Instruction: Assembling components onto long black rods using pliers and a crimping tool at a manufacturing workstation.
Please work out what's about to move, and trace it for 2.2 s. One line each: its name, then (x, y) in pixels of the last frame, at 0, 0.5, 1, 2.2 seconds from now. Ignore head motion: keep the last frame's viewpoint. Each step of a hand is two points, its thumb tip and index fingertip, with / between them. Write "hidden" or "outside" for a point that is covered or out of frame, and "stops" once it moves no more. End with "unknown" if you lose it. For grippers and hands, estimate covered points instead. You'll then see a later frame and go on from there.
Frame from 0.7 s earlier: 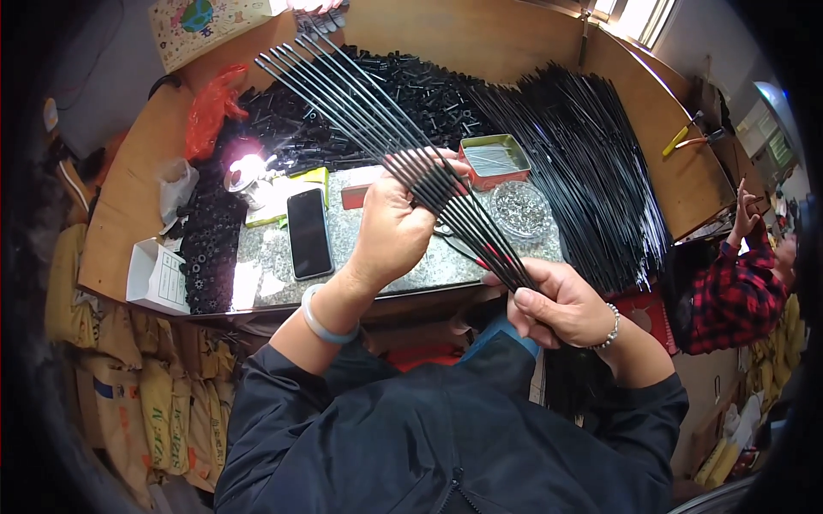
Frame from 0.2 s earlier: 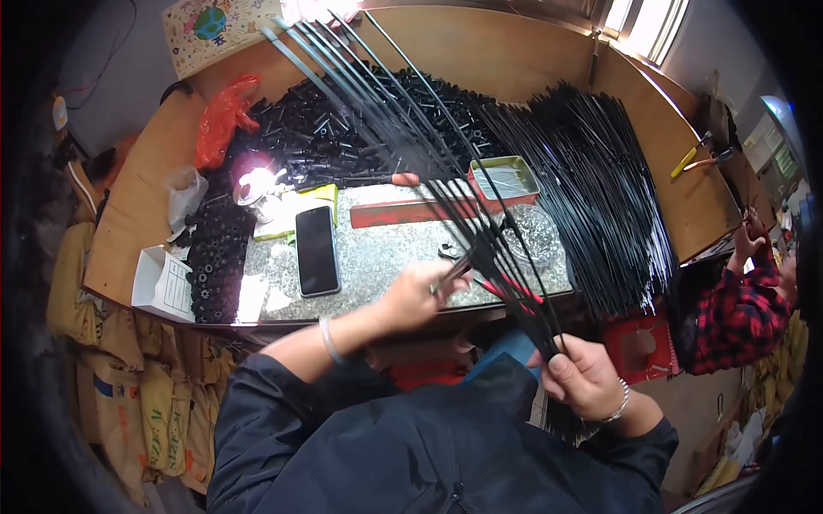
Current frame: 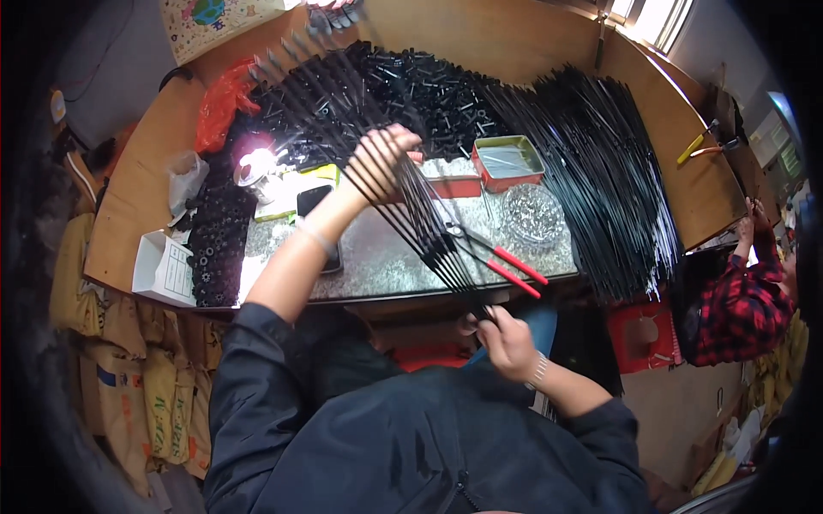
bundle of long black umbrella ribs: (422, 226) (415, 259) (421, 259) (423, 261)
left hand: (404, 169)/(414, 147) (443, 284)/(452, 268) (425, 305)/(468, 290) (428, 307)/(467, 285)
right hand: (484, 325)/(477, 316) (447, 314)/(449, 303) (458, 241)/(459, 232) (432, 187)/(441, 191)

